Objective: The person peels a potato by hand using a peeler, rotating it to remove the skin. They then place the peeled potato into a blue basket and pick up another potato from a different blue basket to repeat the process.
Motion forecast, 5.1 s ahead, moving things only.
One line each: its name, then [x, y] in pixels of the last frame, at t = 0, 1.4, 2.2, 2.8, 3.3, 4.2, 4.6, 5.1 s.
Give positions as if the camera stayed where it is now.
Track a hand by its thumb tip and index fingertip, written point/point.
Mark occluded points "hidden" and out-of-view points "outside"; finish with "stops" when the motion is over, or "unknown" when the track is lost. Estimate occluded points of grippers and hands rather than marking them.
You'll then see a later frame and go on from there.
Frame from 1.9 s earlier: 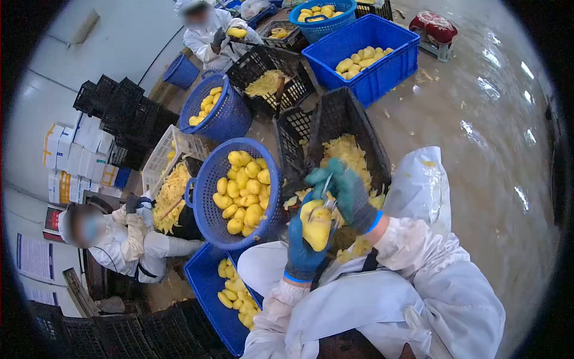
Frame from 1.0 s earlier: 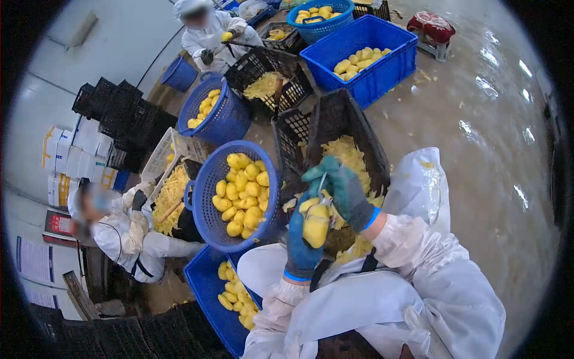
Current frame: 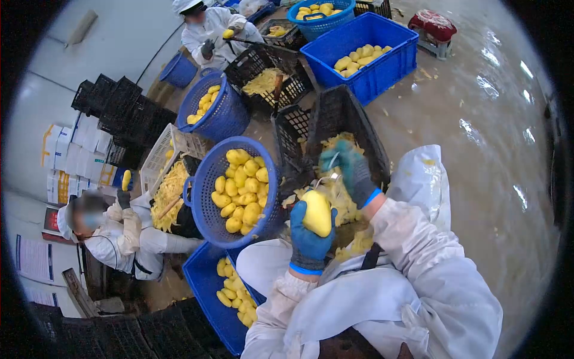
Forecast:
oblong yellow potato: [316, 214] [313, 218] [316, 213] [312, 226] [309, 210] [192, 280] hidden hidden
large round yellow potato: hidden hidden hidden hidden hidden hidden [243, 212] [242, 199]
metal Y-shaped peeler: [330, 171] [334, 159] [323, 181] [332, 170] [320, 177] [353, 156] [345, 163] [342, 162]
left hand: [310, 210]/[310, 198] [303, 211]/[310, 199] [328, 218]/[315, 200] [302, 219]/[310, 200] [295, 203]/[314, 194] [194, 274]/[180, 274] [242, 211]/[231, 204] [235, 197]/[243, 194]
right hand: [342, 144]/[329, 151] [351, 124]/[334, 134] [332, 150]/[320, 159] [347, 130]/[329, 140] [333, 142]/[321, 148] [349, 117]/[338, 125] [337, 128]/[333, 138] [332, 132]/[330, 139]

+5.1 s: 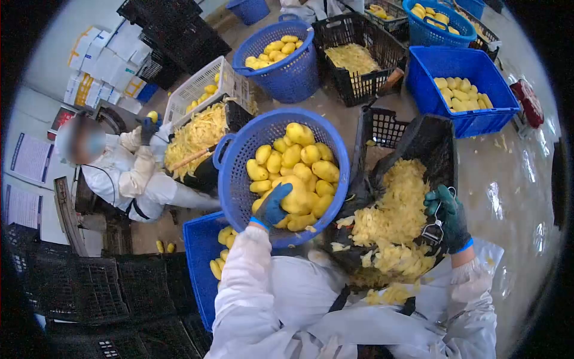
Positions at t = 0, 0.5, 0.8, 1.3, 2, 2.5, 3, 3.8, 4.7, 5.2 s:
large round yellow potato: [293, 195] [384, 267] [401, 308] [400, 309] [406, 303] [400, 295] [401, 305] [392, 307] [361, 234] [346, 218]
metal Y-shaped peeler: [434, 227] [433, 272] [411, 290] [425, 285] [450, 258] [413, 288] [433, 274] [463, 228] [409, 94] [431, 161]
curved knife with wooden handle: [387, 85] [387, 85] [387, 85] [387, 85] [387, 85] [387, 85] [387, 85] [387, 85] [387, 85] [388, 145]
left hand: [286, 192]/[294, 187] [359, 261]/[389, 246] [401, 321]/[406, 282] [424, 320]/[412, 292] [419, 310]/[413, 282] [412, 297]/[406, 276] [395, 297]/[414, 282] [375, 312]/[405, 280] [344, 218]/[368, 217] [326, 204]/[348, 197]
right hand: [443, 189]/[434, 193] [458, 235]/[440, 235] [432, 259]/[416, 259] [441, 265]/[429, 260] [474, 234]/[458, 233] [436, 254]/[421, 257] [460, 241]/[441, 246] [461, 223]/[450, 227] [376, 104]/[370, 96] [397, 129]/[395, 119]

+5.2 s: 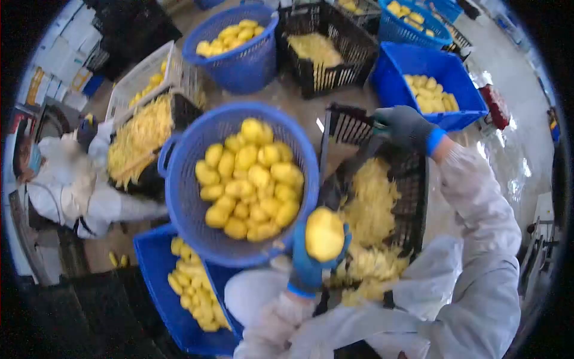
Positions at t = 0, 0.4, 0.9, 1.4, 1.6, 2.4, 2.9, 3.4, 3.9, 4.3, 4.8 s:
large round yellow potato: [324, 235] [355, 272] [353, 286] [370, 311] [380, 317] [377, 304] [380, 305] [380, 301] [368, 310] [356, 296] [371, 300]
metal Y-shaped peeler: [419, 174] [431, 264] [436, 283] [433, 278] [431, 277] [422, 290] [415, 299] [439, 290] [432, 283] [411, 294] [442, 281]
curved knife with wooden handle: [368, 151] [377, 291] [379, 306] [386, 296] [389, 297] [402, 300] [411, 313] [438, 307] [433, 299] [413, 308] [439, 300]
thick potato slice: hidden hidden hidden hidden hidden hidden hidden [413, 280] [409, 271] [390, 279] [402, 295]
left hand: [301, 222]/[325, 212] [336, 268]/[362, 247] [330, 285]/[354, 265] [349, 313]/[368, 291] [367, 326]/[374, 298] [355, 301]/[381, 282] [358, 308]/[382, 278] [363, 300]/[382, 274] [347, 316]/[380, 280] [371, 299]/[362, 272] [376, 314]/[380, 268]
right hand: [380, 134]/[377, 122] [392, 286]/[384, 274] [395, 297]/[387, 286] [392, 292]/[389, 279] [392, 289]/[389, 276] [407, 296]/[404, 284] [403, 314]/[404, 280] [427, 304]/[414, 287] [422, 293]/[416, 286] [400, 309]/[395, 281] [435, 285]/[423, 276]

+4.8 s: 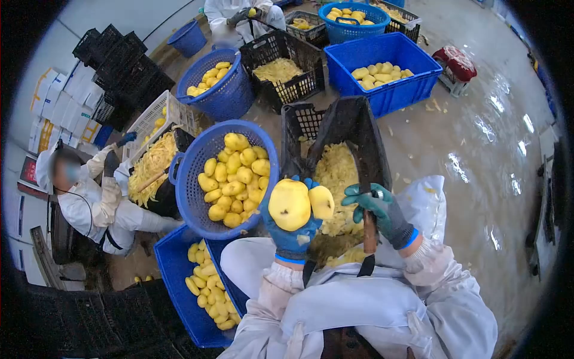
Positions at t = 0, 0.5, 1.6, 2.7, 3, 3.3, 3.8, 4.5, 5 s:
large round yellow potato: [290, 205] [308, 197] [270, 176] [281, 195] [269, 187] [268, 188] [278, 193] [264, 197] [297, 200]
metal Y-shaped peeler: [375, 194] hidden [345, 171] [367, 215] [370, 227] [366, 220] [366, 209] hidden hidden
curved knife with wooden handle: [367, 205] [357, 210] [334, 160] [300, 199] [297, 209] [294, 208] [308, 197] [382, 185] [328, 168]
thick potato slice: [321, 202] [345, 201] hidden hidden hidden hidden hidden hidden hidden
left hand: [289, 209]/[295, 182] [287, 199]/[309, 178] [247, 174]/[268, 161] [275, 196]/[264, 184] [254, 190]/[254, 180] [251, 194]/[248, 182] [260, 191]/[269, 182] [240, 196]/[261, 180] [285, 186]/[303, 177]
right hand: [364, 196]/[353, 194] [352, 206]/[347, 207] [332, 172]/[329, 162] [323, 221]/[317, 194] [320, 235]/[315, 209] [319, 232]/[311, 205] [323, 213]/[318, 194] [368, 164]/[371, 167] [323, 165]/[322, 167]

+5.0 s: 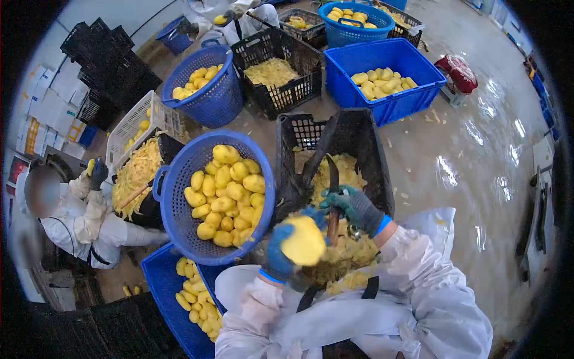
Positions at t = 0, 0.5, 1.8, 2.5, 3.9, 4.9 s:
large round yellow potato: [302, 241] [317, 241] [299, 232] [298, 227] [256, 222] [236, 220]
metal Y-shaped peeler: hidden hidden [357, 178] [336, 99] [324, 89] [297, 90]
curved knife with wooden handle: [334, 197] [307, 190] [281, 182] [278, 177] hidden [306, 91]
small potato slice: hidden hidden [341, 161] [296, 4] hidden hidden
left hand: [289, 227]/[308, 212] [314, 227]/[332, 219] [291, 222]/[308, 210] [288, 213]/[306, 201] [241, 219]/[255, 206] [220, 221]/[235, 206]
right hand: [329, 195]/[326, 196] [337, 181]/[339, 181] [346, 161]/[347, 165] [331, 73]/[326, 77] [299, 112]/[299, 110] [283, 113]/[285, 110]

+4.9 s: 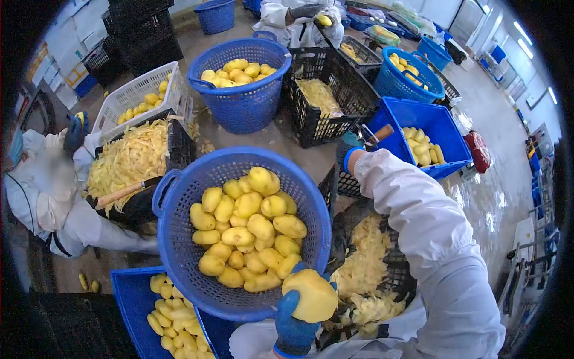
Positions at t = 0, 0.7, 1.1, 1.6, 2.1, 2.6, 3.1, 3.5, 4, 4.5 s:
large round yellow potato: [310, 295] [359, 316] [427, 341] [421, 351] [425, 342] [426, 336] [422, 342] [423, 347] [418, 345] [413, 342]
metal Y-shaped peeler: [367, 136] [442, 275] [461, 330] [437, 357] [455, 318] [461, 311] [440, 297] [429, 322] [434, 309] [439, 305]
left hand: [291, 295]/[301, 272] [346, 312]/[362, 296] [436, 339]/[433, 326] [427, 344]/[431, 328] [435, 338]/[434, 324] [427, 332]/[435, 316] [427, 338]/[428, 318] [426, 347]/[425, 328] [422, 339]/[427, 325] [416, 335]/[422, 322]
right hand: [343, 155]/[344, 152] [464, 238]/[455, 212] [489, 303]/[483, 285] [455, 340]/[446, 330] [480, 295]/[475, 291] [488, 282]/[475, 294] [465, 267]/[448, 280] [459, 285]/[443, 298] [459, 280]/[443, 291] [461, 279]/[445, 289]

